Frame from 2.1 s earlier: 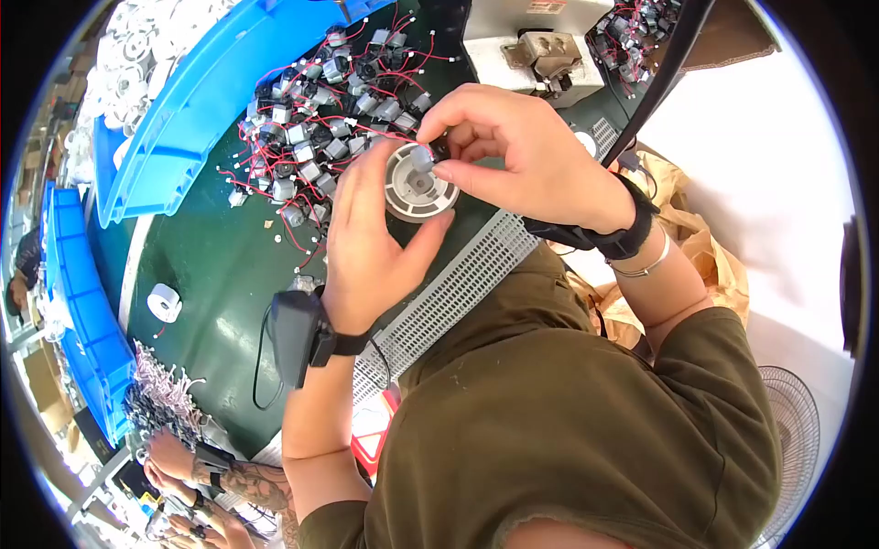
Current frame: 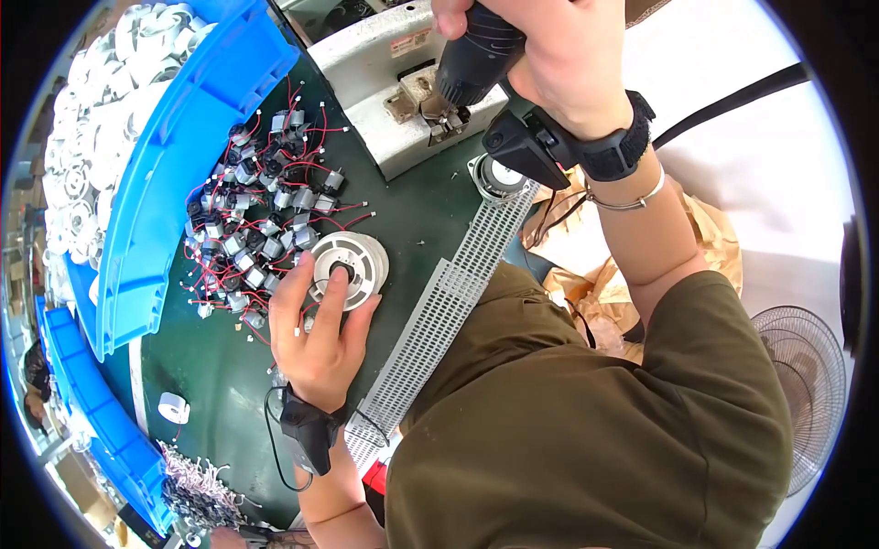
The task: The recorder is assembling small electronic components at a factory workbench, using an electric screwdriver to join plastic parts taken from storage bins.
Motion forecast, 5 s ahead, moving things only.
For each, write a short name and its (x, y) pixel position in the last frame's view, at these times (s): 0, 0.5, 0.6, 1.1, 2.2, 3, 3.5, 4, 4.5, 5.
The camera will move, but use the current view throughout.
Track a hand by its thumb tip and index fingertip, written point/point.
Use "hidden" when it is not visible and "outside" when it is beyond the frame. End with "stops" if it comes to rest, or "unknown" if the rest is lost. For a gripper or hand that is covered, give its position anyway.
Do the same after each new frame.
black electric screwdriver: (481, 52) (480, 66) (483, 65) (484, 69) (341, 210) (266, 293) (386, 153) (343, 201) (337, 229) (290, 265)
left hand: (364, 299)/(341, 270) (366, 300)/(340, 272) (368, 299)/(341, 270) (367, 300)/(340, 271) (373, 285)/(344, 266) (381, 282)/(352, 264) (356, 267)/(329, 244) (348, 278)/(337, 255) (350, 277)/(339, 254) (352, 265)/(341, 252)
right hand: outside outside outside outside (270, 24)/(199, 70) (192, 273)/(91, 131) (345, 21)/(239, 118) (289, 7)/(180, 129) (243, 164)/(205, 129) (112, 227)/(103, 131)

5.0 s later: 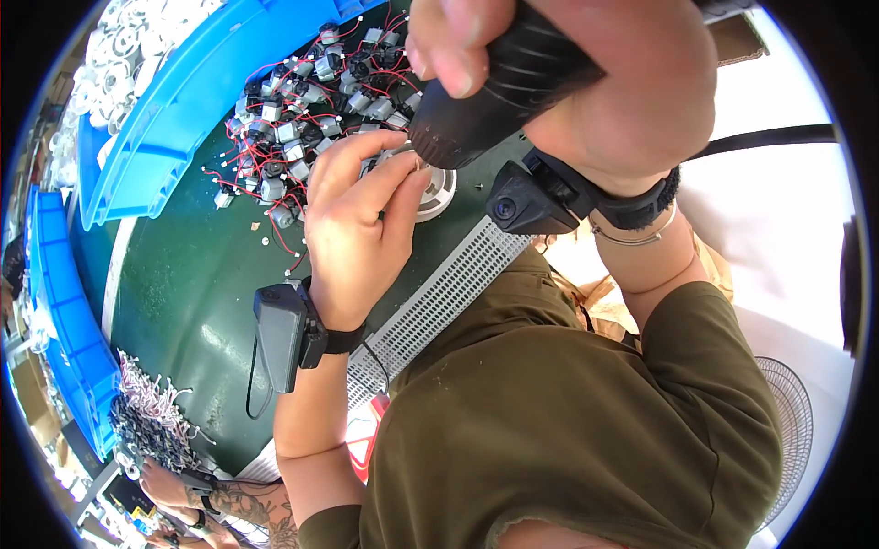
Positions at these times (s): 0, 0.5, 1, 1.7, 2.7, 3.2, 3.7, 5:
black electric screwdriver: (519, 75) (541, 65) (609, 45) (573, 45) (487, 77) (488, 80) (476, 95) outside
round white plastic housing: (419, 181) (419, 179) (419, 179) (419, 179) (419, 178) (423, 176) (425, 174) (159, 346)
small motor with red wire: (416, 178) (417, 179) (417, 179) (417, 179) (416, 177) (420, 175) (424, 174) (159, 347)
left hand: (419, 180)/(414, 163) (393, 179)/(395, 164) (397, 187)/(395, 182) (379, 186)/(380, 183) (427, 213)/(410, 183) (433, 212)/(415, 181) (440, 211)/(419, 178) (284, 110)/(262, 100)

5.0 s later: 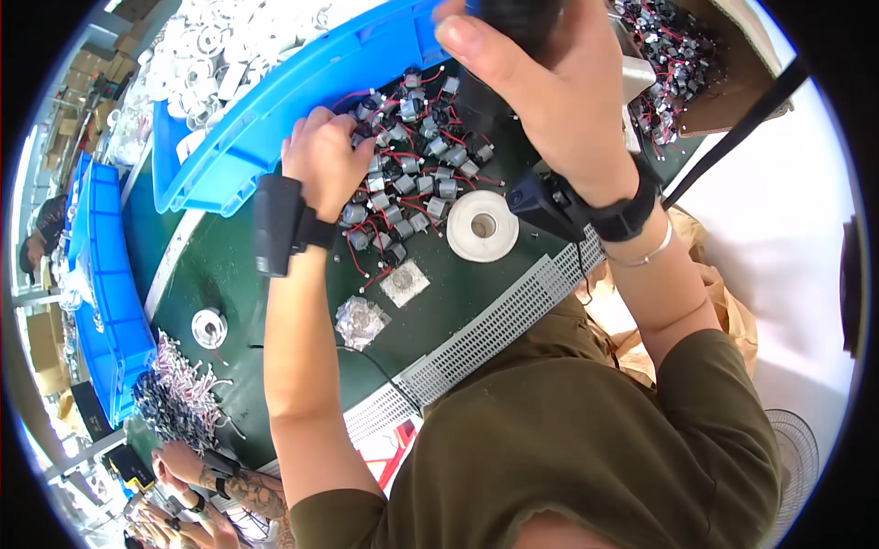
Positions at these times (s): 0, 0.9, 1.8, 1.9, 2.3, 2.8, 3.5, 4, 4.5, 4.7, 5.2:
black electric screwdriver: (511, 34) outside outside outside outside outside (649, 111) (657, 116) (667, 132) (664, 151) (595, 151)
round white plastic housing: hidden (239, 42) (477, 223) (479, 224) (489, 220) (481, 217) (463, 228) (463, 228) (462, 228) (475, 221) (483, 217)
small motor with red wire: hidden (476, 154) (486, 215) (484, 219) (488, 219) (478, 215) (447, 232) (448, 233) (450, 231) (469, 219) (481, 215)
left hand: (369, 139)/(349, 125) (223, 46)/(217, 54) (501, 242)/(472, 189) (500, 246)/(471, 192) (501, 263)/(451, 195) (489, 250)/(485, 215) (470, 258)/(472, 220) (471, 258)/(471, 221) (474, 260)/(469, 223) (483, 250)/(479, 220) (493, 249)/(486, 221)
right hand: (439, 45)/outside (480, 174)/(470, 135) (500, 230)/(500, 205) (496, 230)/(498, 209) (501, 203)/(491, 172) unknown

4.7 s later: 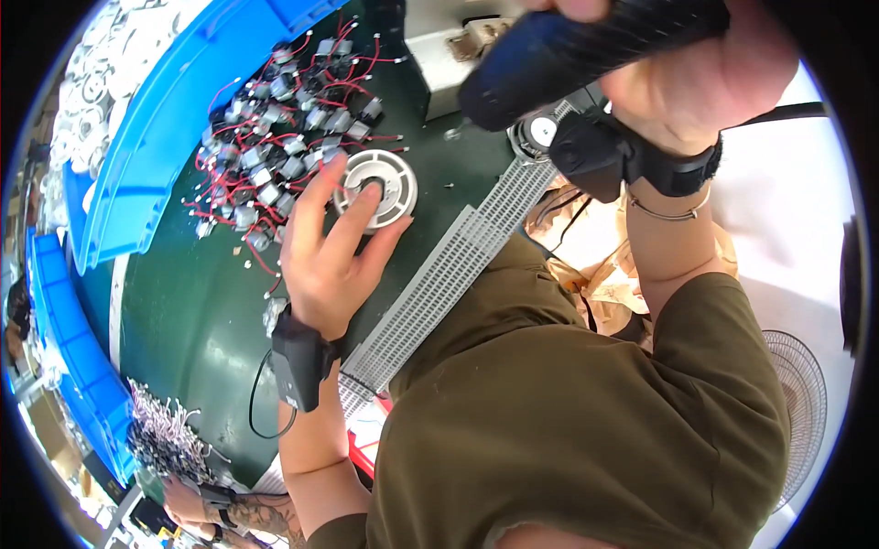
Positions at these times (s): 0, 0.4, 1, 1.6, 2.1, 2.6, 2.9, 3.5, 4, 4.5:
black electric screwdriver: (577, 48) (477, 68) (480, 73) (424, 99) outside stops
round white plastic housing: (375, 189) (385, 182) (390, 180) (396, 181) (142, 312) (154, 331) (162, 343) stops
small motor with red wire: (374, 188) (386, 179) (391, 178) (396, 178) (149, 308) (150, 318) (152, 325) (157, 349) stops
round white plastic housing: hidden hidden hidden hidden hidden (131, 84) (94, 108) (367, 183) stops
small motor with red wire: hidden hidden hidden hidden hidden (278, 85) (305, 85) (408, 100) (384, 127) (378, 185)
left hand: (392, 220)/(372, 188) (402, 216)/(380, 187) (408, 214)/(384, 183) (410, 215)/(386, 186) (146, 304)/(124, 305) (135, 105)/(118, 109) (107, 103)/(97, 115) (399, 204)/(356, 146) (404, 237)/(341, 144) (409, 209)/(345, 151)

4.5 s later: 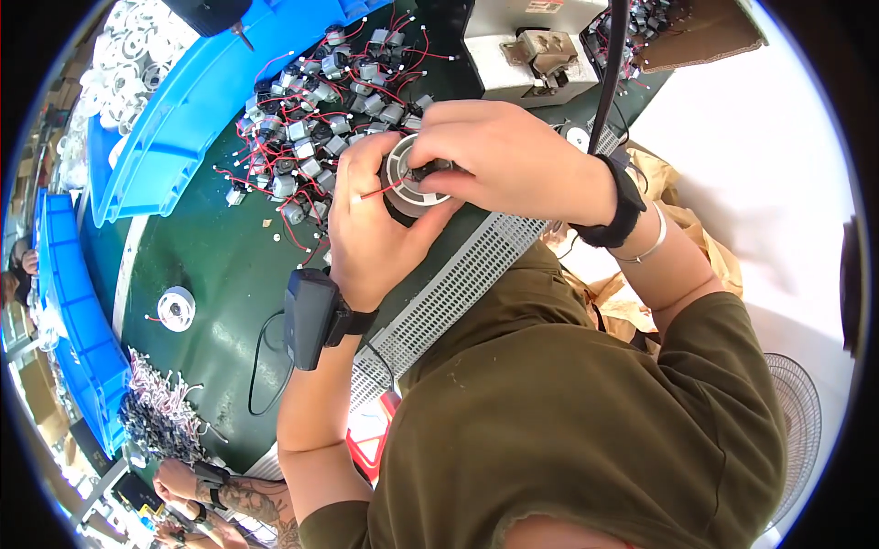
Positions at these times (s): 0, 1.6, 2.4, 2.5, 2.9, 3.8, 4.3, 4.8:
black electric screwdriver: (213, 11) (598, 38) (586, 49) (588, 51) (603, 60) (500, 70) (516, 80) hidden
round white plastic housing: (419, 172) (405, 184) (403, 184) (405, 184) (412, 178) (428, 172) (434, 169) (265, 177)
small motor with red wire: (426, 170) (409, 182) (406, 181) (408, 182) (414, 177) (427, 170) (433, 167) (261, 184)
left hand: (448, 199)/(396, 135) (410, 221)/(405, 177) (411, 221)/(406, 177) (413, 220)/(408, 176) (419, 213)/(410, 175) (434, 205)/(425, 174) (441, 203)/(428, 172) (297, 211)/(256, 195)
right hand: (431, 180)/(421, 155) outside outside outside outside outside outside unknown

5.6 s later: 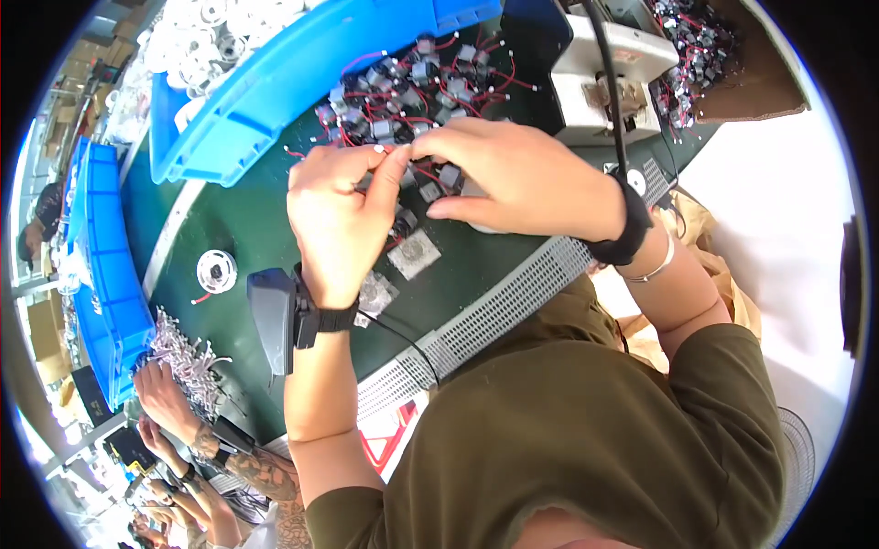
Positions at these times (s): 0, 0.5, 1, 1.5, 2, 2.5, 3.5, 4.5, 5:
black electric screwdriver: hidden outside outside outside outside outside (603, 37) (658, 102) (658, 100)
round white plastic housing: hidden hidden (278, 6) (469, 177) (503, 190) (500, 195) (500, 190) (482, 199) hidden
small motor with red wire: (450, 178) (471, 145) (504, 139) (526, 130) (519, 182) (514, 189) (497, 189) (480, 199) hidden
left hand: (398, 155)/(386, 158) (203, 44)/(200, 38) (289, 23)/(271, 11) (476, 230)/(423, 110) (510, 225)/(487, 156) (509, 227)/(486, 158) (499, 224)/(502, 193) (484, 232)/(486, 201) unknown
right hand: (438, 210)/(422, 156) (476, 177)/(451, 141) (505, 168)/(487, 133) (528, 155)/(521, 108) (536, 194)/(523, 165) (520, 202)/(519, 172) unknown

